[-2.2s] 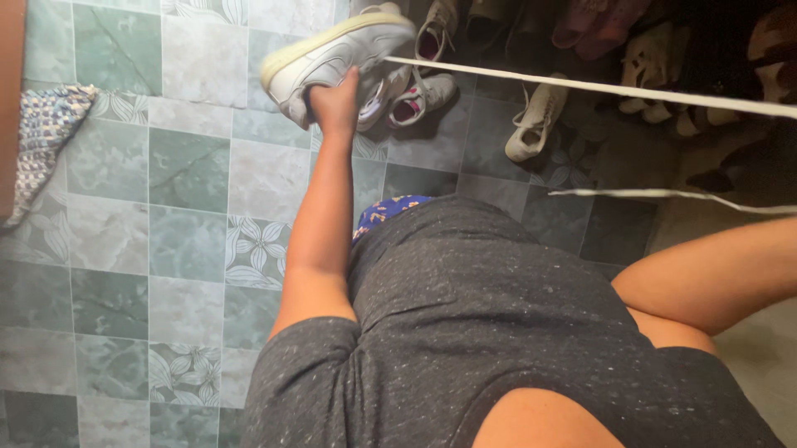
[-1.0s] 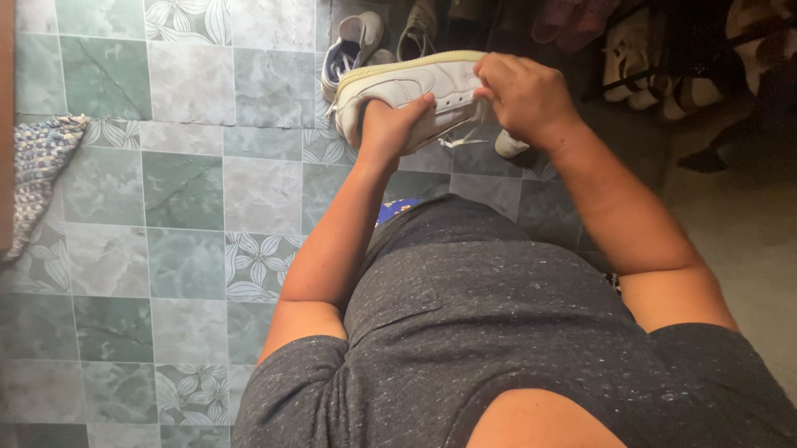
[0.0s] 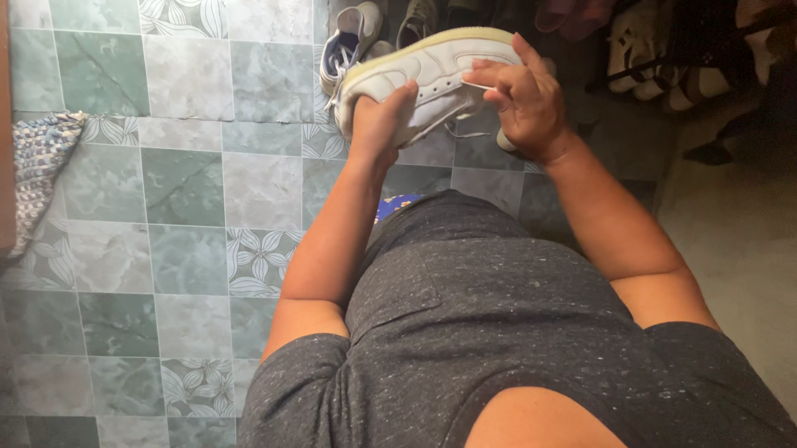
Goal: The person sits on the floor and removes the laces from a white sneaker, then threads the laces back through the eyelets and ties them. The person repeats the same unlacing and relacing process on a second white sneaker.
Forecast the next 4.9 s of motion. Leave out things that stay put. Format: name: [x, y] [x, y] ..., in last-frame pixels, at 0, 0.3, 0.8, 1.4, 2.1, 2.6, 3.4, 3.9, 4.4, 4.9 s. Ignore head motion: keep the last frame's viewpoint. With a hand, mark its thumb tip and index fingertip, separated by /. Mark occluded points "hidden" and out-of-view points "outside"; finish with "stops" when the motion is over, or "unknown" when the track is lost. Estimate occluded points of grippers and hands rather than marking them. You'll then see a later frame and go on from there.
white sneaker with yellowish sole: [430, 77] [423, 82] [365, 77] [335, 145] [343, 158] [333, 163] stops
white shoelace: [467, 102] [512, 97] [508, 120] [475, 160] [437, 178] [449, 182] [413, 167] [434, 154] [377, 192] [337, 187]
left hand: [412, 86]/[408, 74] [425, 94]/[417, 77] [342, 95]/[345, 90] [321, 170]/[323, 172] [331, 174]/[317, 180] [424, 166]/[441, 150] [450, 166]/[454, 178] [421, 162]/[463, 160] [383, 195]/[389, 194] [339, 189]/[337, 185]
right hand: [484, 94]/[493, 76] [531, 70]/[537, 66] [543, 60]/[554, 61] [527, 220]/[533, 216] [488, 181]/[480, 186] [484, 146]/[472, 153] [441, 175]/[434, 168] [464, 128]/[450, 138] [420, 223]/[408, 204] [497, 217]/[492, 204]

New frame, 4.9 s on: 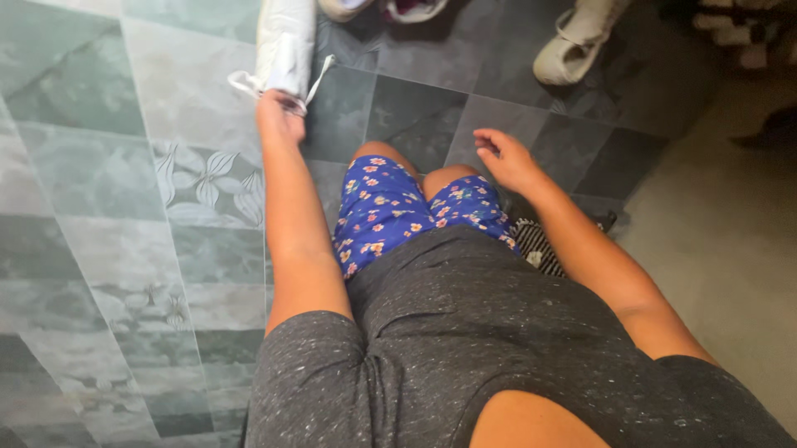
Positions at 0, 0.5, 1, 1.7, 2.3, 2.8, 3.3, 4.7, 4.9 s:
white sneaker with yellowish sole: [580, 35] [580, 35] [549, 40] [519, 25] outside [581, 21] [609, 96] [574, 106] [574, 110]
white shoelace: [578, 31] [578, 31] hidden hidden outside outside [542, 82] [538, 66] [531, 56]
left hand: [279, 82]/[275, 75] [235, 126]/[215, 102] [378, 130]/[376, 105] [477, 39]/[480, 35] outside/[485, 9] [479, 26]/outside [503, 58]/[487, 5] [478, 58]/outside [484, 60]/outside
right hand: [479, 151]/[476, 132] [520, 105]/[525, 87] [497, 91]/[494, 91] [435, 101]/[438, 91] [456, 94]/[452, 79] [565, 80]/[553, 72] [511, 25]/[528, 16] [493, 49]/[508, 42] [493, 42]/[505, 39]

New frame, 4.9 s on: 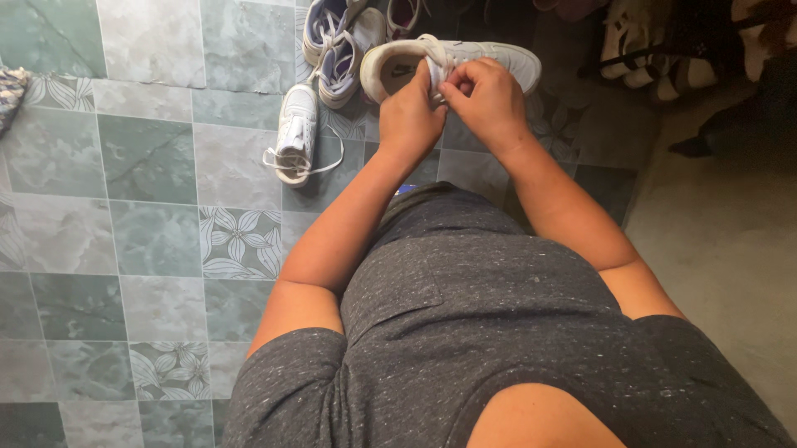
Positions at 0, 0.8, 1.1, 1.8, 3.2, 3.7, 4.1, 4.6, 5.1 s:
white sneaker with yellowish sole: [451, 68] [424, 72] [411, 73] [447, 80] [443, 83] [442, 59] [447, 25] [421, 15] [396, 17]
white shoelace: [441, 65] [454, 77] [458, 67] [418, 86] [438, 95] [432, 96] [442, 73] [432, 83] [441, 63]
left hand: [444, 106]/[428, 57] [425, 101]/[424, 68] [400, 95]/[396, 77] [420, 111]/[430, 99] [415, 70]/[413, 73] [397, 56]/[403, 55] [406, 38]/[415, 32] [377, 17]/[390, 7] [369, 1]/[389, 4]
right hand: [444, 90]/[454, 88] [474, 55]/[471, 60] [499, 51]/[481, 24] [436, 112]/[426, 95] [435, 146]/[431, 137] [442, 176]/[431, 170] [437, 121]/[420, 125] [446, 173]/[431, 158] [477, 169]/[441, 158]

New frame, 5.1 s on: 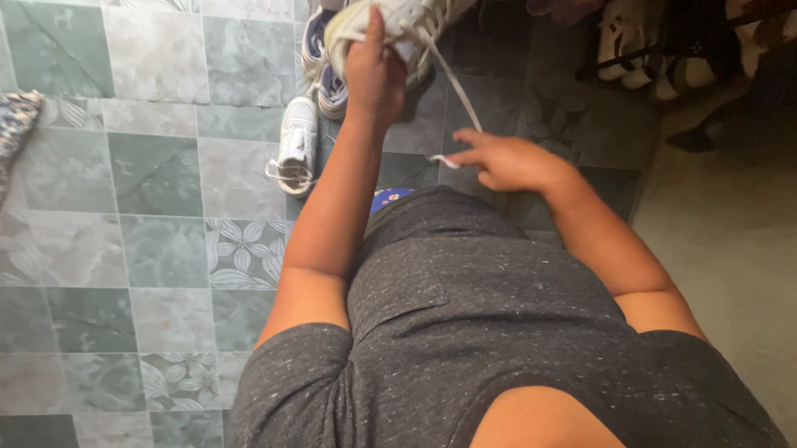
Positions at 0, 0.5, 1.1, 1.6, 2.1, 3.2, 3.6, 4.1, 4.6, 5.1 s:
white sneaker with yellowish sole: [401, 27] [429, 41] [435, 28] [421, 23] [395, 17] [420, 19] [426, 22] [433, 14] [443, 22] [429, 13]
white shoelace: [446, 70] [448, 65] [440, 76] [432, 85] [411, 88] [433, 30] [445, 58] [456, 46] [453, 69] [455, 60]
left hand: [375, 13]/[394, 15] [435, 79]/[437, 60] [388, 41]/[407, 25] [378, 26]/[392, 10] [369, 21]/[378, 31] [383, 31]/[396, 10] [412, 46]/[414, 29] [412, 50]/[414, 21] [424, 53]/[420, 38] [415, 37]/[416, 33]
right hand: [483, 173]/[447, 163] [445, 81]/[457, 73] [474, 96]/[443, 97] [463, 120]/[430, 92] [442, 159]/[428, 126] [444, 63]/[446, 41] [440, 90]/[441, 93] [454, 70]/[468, 59] [454, 82]/[461, 91] [462, 73]/[458, 96]

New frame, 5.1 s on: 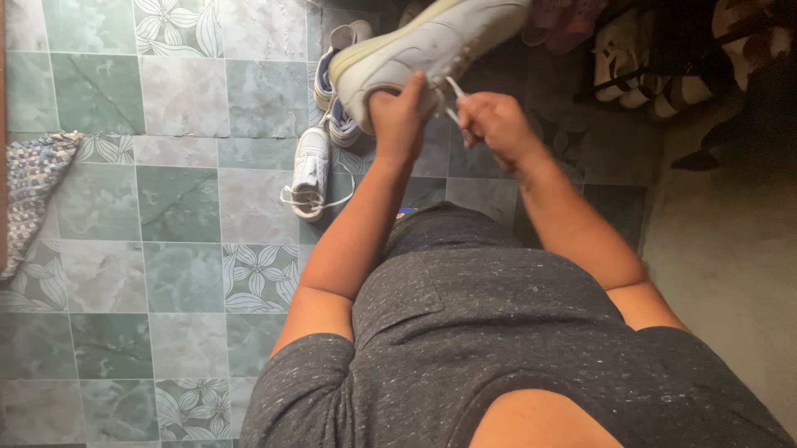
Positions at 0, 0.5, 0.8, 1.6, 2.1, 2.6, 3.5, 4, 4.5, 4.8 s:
white sneaker with yellowish sole: [430, 50] [428, 56] [422, 56] [385, 49] [422, 62] [448, 59] [419, 54] [411, 48] [418, 60] [402, 59]
white shoelace: [455, 90] [448, 96] [448, 102] [412, 92] [445, 77] [457, 98] [439, 99] [439, 69] [435, 85] [430, 94]
left hand: [417, 72]/[419, 68] [390, 74]/[389, 64] [382, 75]/[383, 66] [354, 63]/[359, 58] [418, 82]/[415, 70] [423, 79]/[421, 68] [392, 66]/[388, 56] [412, 72]/[411, 64] [419, 79]/[415, 73] [400, 71]/[392, 65]
right hand: [462, 101]/[459, 121] [492, 124]/[484, 147] [499, 146]/[459, 145] [467, 121]/[467, 87] [438, 91]/[447, 86] [472, 111]/[472, 110] [466, 138]/[444, 122] [450, 114]/[446, 93] [431, 92]/[441, 94] [446, 112]/[456, 122]

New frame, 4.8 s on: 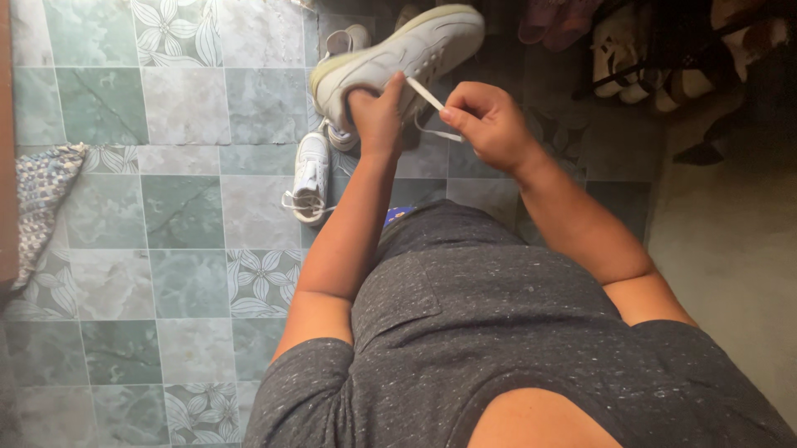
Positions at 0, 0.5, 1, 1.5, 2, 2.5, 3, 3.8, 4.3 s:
white sneaker with yellowish sole: [401, 62] [425, 82] [436, 104] [421, 54] [428, 63] [409, 55] [427, 55] [431, 56] [408, 50]
white shoelace: [428, 97] [480, 97] [481, 100] [418, 61] [439, 85] [421, 79] [445, 77] [451, 83] [452, 82]
left hand: [400, 74]/[392, 69] [451, 114]/[423, 93] [406, 110]/[406, 106] [382, 76]/[387, 62] [421, 90]/[413, 72] [393, 88]/[391, 67] [416, 88]/[406, 66] [416, 80]/[398, 66] [405, 65]/[391, 57]
right hand: [445, 114]/[455, 125] [504, 61]/[502, 73] [535, 44]/[531, 61] [449, 100]/[446, 87] [443, 92]/[456, 90] [451, 86]/[450, 83] [453, 84]/[451, 81] [467, 82]/[462, 106] [478, 96]/[467, 113]

